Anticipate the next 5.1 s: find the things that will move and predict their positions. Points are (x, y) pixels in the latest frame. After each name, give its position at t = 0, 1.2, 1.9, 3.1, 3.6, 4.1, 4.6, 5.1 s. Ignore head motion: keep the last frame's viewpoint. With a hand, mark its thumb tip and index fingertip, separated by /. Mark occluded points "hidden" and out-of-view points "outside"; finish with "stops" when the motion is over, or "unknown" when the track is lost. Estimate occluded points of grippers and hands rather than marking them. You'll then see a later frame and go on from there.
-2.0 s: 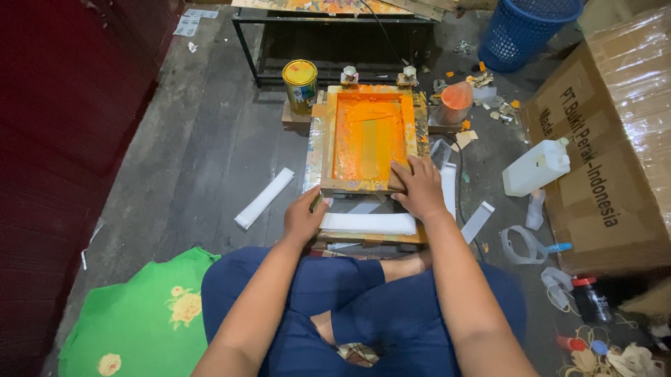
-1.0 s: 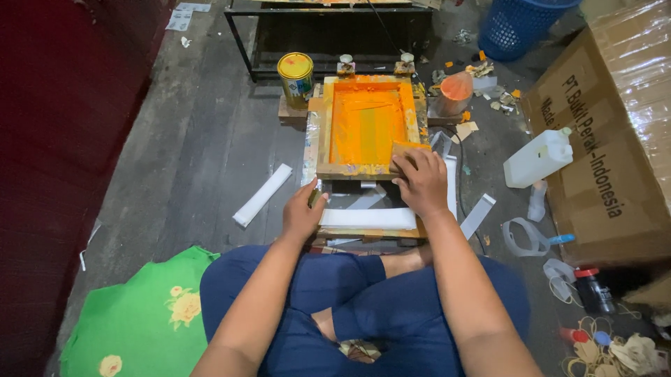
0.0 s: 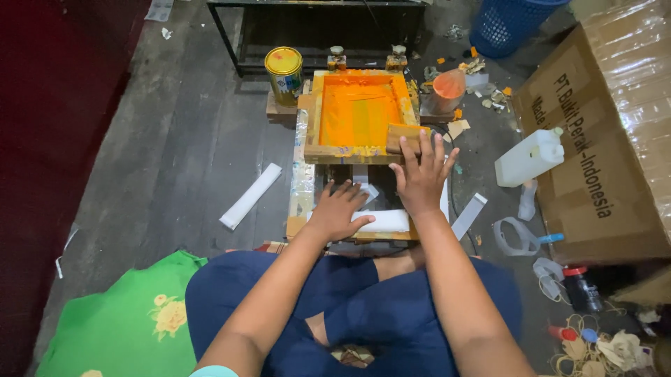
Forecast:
wooden squeegee: (408, 139) (402, 149) (398, 160) (395, 150) stops
translucent plastic strip: (360, 175) (344, 197) (345, 217) (360, 213) (372, 205) (375, 202) (379, 194) (368, 180)
left hand: (374, 217)/(366, 196) (318, 213)/(331, 203) (303, 211)/(300, 201) (308, 209)/(306, 199) (322, 208)/(318, 200) (329, 213)/(325, 207) (332, 206)/(328, 201) (325, 190)/(320, 187)
right hand: (391, 164)/(401, 138) (391, 174)/(399, 144) (390, 177)/(402, 155) (395, 212)/(393, 210) (383, 203)/(383, 207) (354, 211)/(358, 212) (348, 205)/(350, 212) (367, 185)/(367, 188)

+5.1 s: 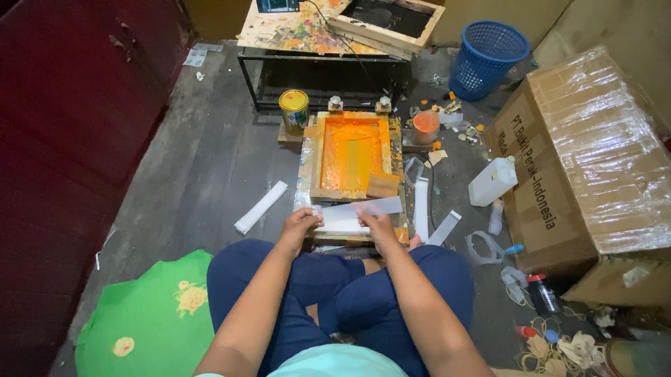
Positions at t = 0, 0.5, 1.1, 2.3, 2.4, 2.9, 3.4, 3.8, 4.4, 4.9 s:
translucent plastic strip: (358, 209) (341, 205) (336, 202) (328, 211) (330, 211) (337, 217) (342, 225) (343, 227) (347, 225) (350, 224)
left hand: (323, 217)/(319, 215) (309, 208)/(306, 206) (297, 202)/(295, 200) (303, 211)/(300, 210) (301, 211)/(298, 209) (303, 219)/(300, 213) (300, 230)/(303, 222) (304, 233)/(307, 221) (300, 230)/(307, 219) (309, 234)/(309, 220)
right hand: (357, 214)/(357, 217) (366, 207)/(365, 208) (372, 203)/(371, 199) (366, 215)/(367, 209) (368, 215)/(369, 209) (377, 220)/(376, 213) (388, 226)/(382, 222) (382, 227)/(385, 221) (382, 227)/(389, 209) (384, 224)/(391, 206)

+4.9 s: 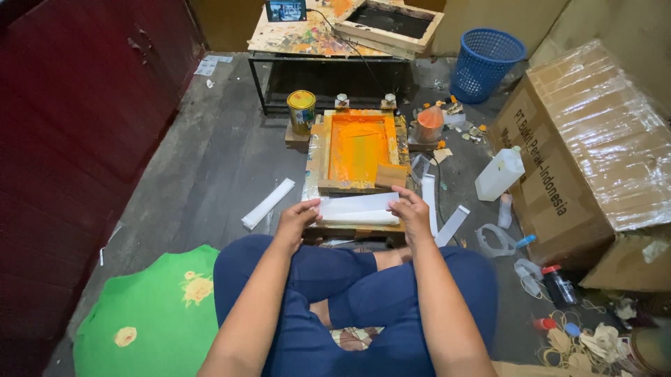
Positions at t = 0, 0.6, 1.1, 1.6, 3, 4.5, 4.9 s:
translucent plastic strip: (356, 203) (363, 212) (374, 227) (373, 221) (344, 211) (336, 204) (327, 208)
left hand: (319, 212)/(317, 200) (323, 217)/(323, 206) (332, 229)/(334, 218) (331, 223)/(332, 216) (310, 205)/(297, 204) (306, 206)/(302, 202) (317, 213)/(316, 207)
right hand: (389, 203)/(395, 187) (351, 217)/(352, 221) (339, 219)/(342, 232) (349, 219)/(344, 211) (376, 207)/(373, 196) (379, 209)/(379, 201) (367, 214)/(369, 207)

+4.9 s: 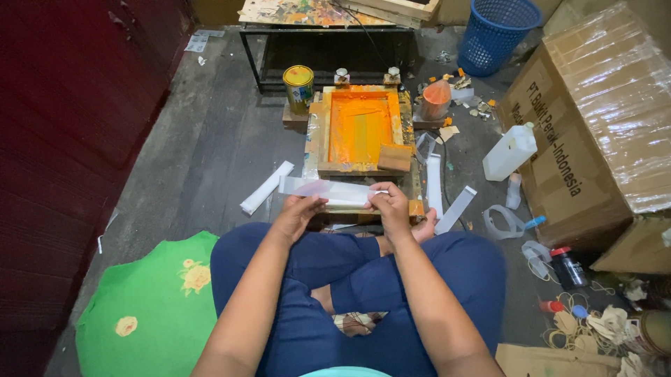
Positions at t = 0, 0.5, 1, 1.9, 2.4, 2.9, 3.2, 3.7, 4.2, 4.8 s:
translucent plastic strip: (327, 191) (310, 198) (308, 197) (322, 199) (337, 196) (350, 197) (354, 196) (358, 195) stops
left hand: (317, 196)/(316, 190) (334, 208)/(337, 190) (332, 205)/(339, 195) (325, 199)/(329, 188) (318, 196)/(322, 196) (318, 196)/(320, 191) (317, 196)/(319, 188) stops
right hand: (370, 196)/(372, 188) (350, 212)/(352, 205) (344, 215)/(347, 213) (365, 206)/(370, 206) (384, 199)/(390, 199) (396, 197)/(402, 198) (401, 196)/(407, 196) stops

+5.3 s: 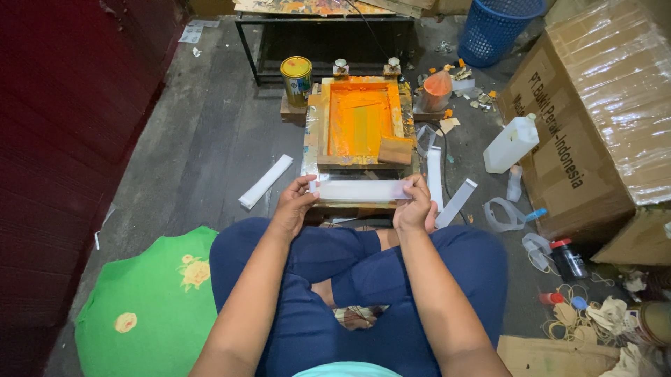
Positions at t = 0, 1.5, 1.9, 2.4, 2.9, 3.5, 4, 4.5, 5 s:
translucent plastic strip: (360, 190) (356, 186) (355, 178) (324, 185) (278, 171) (272, 178) (275, 178) stops
left hand: (321, 194)/(316, 176) (318, 192)/(315, 177) (320, 175)/(318, 163) (286, 181)/(283, 171) (247, 186)/(244, 181) (247, 188)/(243, 187) (251, 190)/(242, 184) (257, 195)/(254, 192) (257, 192)/(254, 190)
right hand: (408, 188)/(411, 188) (404, 177)/(408, 178) (401, 170)/(404, 170) (363, 174)/(368, 174) (300, 144)/(299, 141) (284, 148)/(278, 143) (283, 154)/(282, 142) stops

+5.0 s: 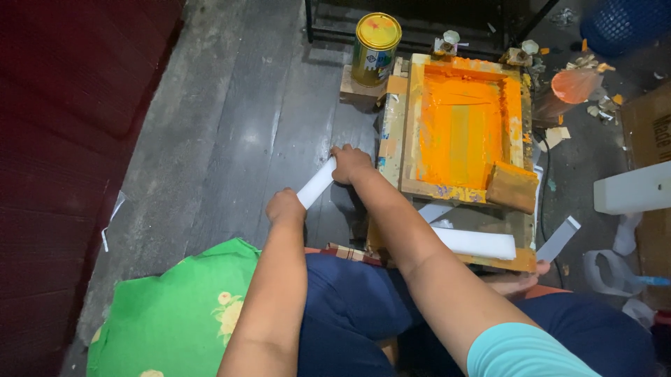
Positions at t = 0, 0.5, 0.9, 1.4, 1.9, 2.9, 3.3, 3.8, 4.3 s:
translucent plastic strip: (317, 183) (318, 183) (319, 183) (319, 198) (311, 215) stops
left hand: (294, 207)/(289, 201) (296, 205)/(288, 197) (311, 202)/(286, 194) (355, 206)/(319, 187) (430, 314)/(433, 260) (411, 277)/(413, 255) (409, 279)/(411, 252) (399, 276)/(406, 248) (405, 284)/(414, 259)
right hand: (339, 171)/(334, 152) (341, 169)/(335, 150) (335, 160)/(331, 145) (434, 241)/(425, 217) (504, 305)/(499, 268) (493, 292)/(489, 261) stops

